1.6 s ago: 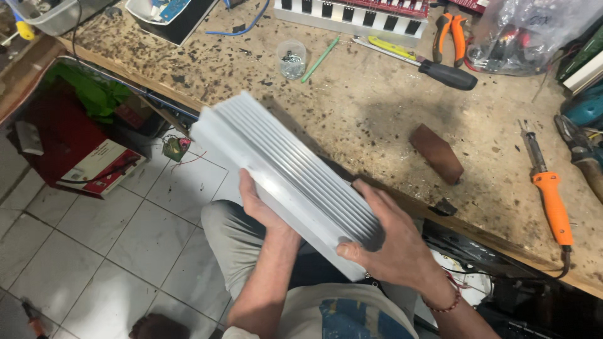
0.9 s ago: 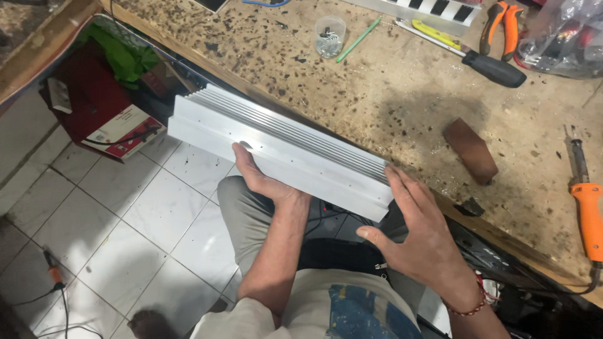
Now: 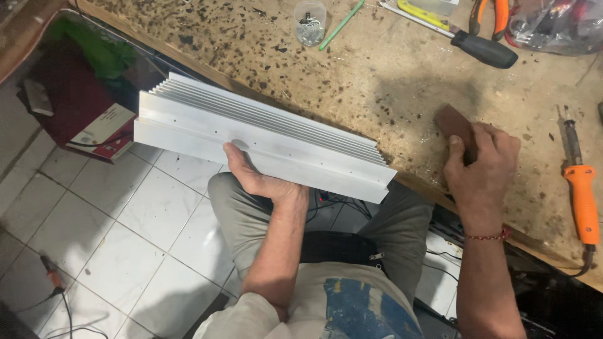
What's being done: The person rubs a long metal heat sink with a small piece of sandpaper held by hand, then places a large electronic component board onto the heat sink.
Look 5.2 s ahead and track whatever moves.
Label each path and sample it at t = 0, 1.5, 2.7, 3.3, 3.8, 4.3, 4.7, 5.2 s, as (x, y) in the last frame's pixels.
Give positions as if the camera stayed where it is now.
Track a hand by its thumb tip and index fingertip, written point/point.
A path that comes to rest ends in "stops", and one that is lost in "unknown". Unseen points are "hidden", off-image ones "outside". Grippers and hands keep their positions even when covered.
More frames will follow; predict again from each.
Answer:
long finned aluminum heat sink: (264, 139) (288, 132) (316, 129) (320, 128) (314, 138) (329, 144) (348, 153) (359, 161)
left hand: (228, 149)/(230, 123) (246, 137)/(250, 112) (271, 136)/(275, 110) (273, 138)/(276, 110) (270, 140)/(281, 118) (325, 108)/(324, 112) (345, 133)/(339, 129) (360, 148)/(368, 128)
right hand: (458, 138)/(471, 125) (454, 140)/(470, 124) (469, 139)/(491, 125) (485, 133)/(501, 125) (484, 169)/(478, 158) (410, 187)/(405, 161) (383, 207)/(392, 169) (386, 215)/(373, 177)

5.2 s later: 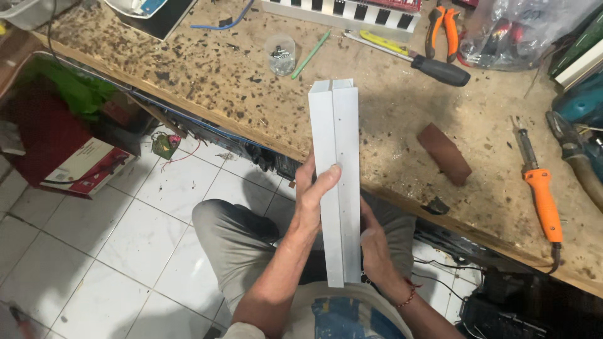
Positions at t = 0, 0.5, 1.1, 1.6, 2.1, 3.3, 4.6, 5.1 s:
long finned aluminum heat sink: (336, 181) (336, 181) (338, 182) (335, 183) (317, 177) (326, 121) (334, 126) (334, 126)
left hand: (336, 169)/(342, 149) (338, 171)/(346, 153) (344, 177)/(343, 138) (345, 181)/(336, 136) (315, 179)/(320, 178) (223, 151)/(260, 142) outside outside
right hand: (367, 230)/(353, 194) (360, 227)/(352, 194) (361, 228)/(349, 196) (361, 229)/(345, 198) (350, 230)/(360, 196) (352, 158)/(369, 100) outside outside

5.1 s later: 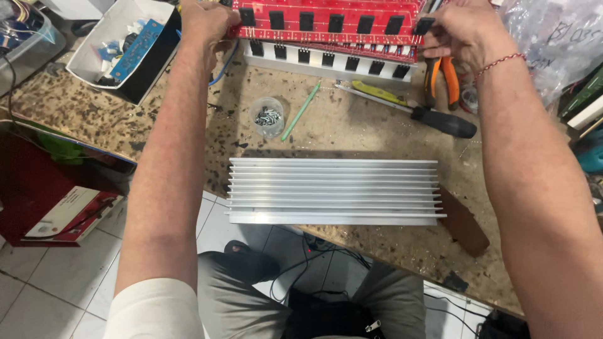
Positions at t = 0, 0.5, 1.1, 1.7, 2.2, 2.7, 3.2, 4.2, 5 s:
long finned aluminum heat sink: (334, 191) (334, 191) (334, 191) (334, 191) (334, 191) (334, 191) (334, 191) (334, 191) (331, 214)
long red circuit board with transistors: (330, 19) (328, 19) (325, 46) (310, 152) (321, 172) (328, 182) (334, 190) (332, 182) (334, 188)
left hand: (235, 17)/(222, 13) (234, 3)/(219, 3) unknown
right hand: (424, 21)/(424, 22) (426, 24)/(434, 15) (452, 40)/(498, 9) (463, 176)/(470, 151) (438, 179)/(451, 164) (443, 176)/(446, 172) (445, 180)/(451, 180) (436, 173)/(436, 179) (449, 227)/(452, 207)

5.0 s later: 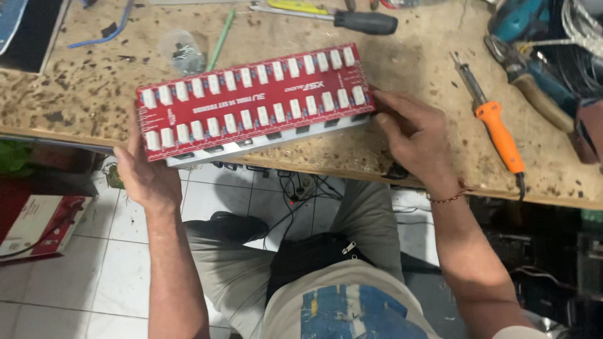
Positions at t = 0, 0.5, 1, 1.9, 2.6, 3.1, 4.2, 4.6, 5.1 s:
long finned aluminum heat sink: (269, 137) (274, 137) (270, 142) (272, 126) (273, 121) (279, 118) stops
small brown sandpaper piece: (397, 120) (397, 120) (397, 120) (397, 104) (386, 49) (385, 54) stops
long red circuit board with transistors: (254, 101) (259, 102) (261, 100) (254, 86) (256, 82) (266, 80) stops
left hand: (116, 149)/(134, 106) (114, 144)/(138, 106) (119, 120)/(121, 103) (164, 89)/(122, 62) (165, 88)/(121, 64) (160, 92)/(123, 68) (162, 91)/(121, 62) (171, 92)/(129, 59) (165, 100)/(126, 64)
right hand: (376, 116)/(373, 93) (346, 145)/(369, 103) (368, 150)/(382, 111) (407, 119)/(414, 97) (410, 68)/(400, 70) (395, 85)/(391, 79) (387, 77)/(382, 73) (389, 82)/(385, 82) (392, 84)/(387, 85)

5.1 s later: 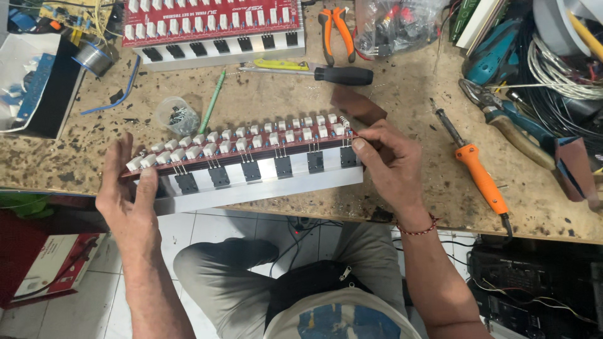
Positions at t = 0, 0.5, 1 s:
left hand: (150, 169)/(117, 141) (107, 168)/(131, 146) (107, 166)/(128, 145)

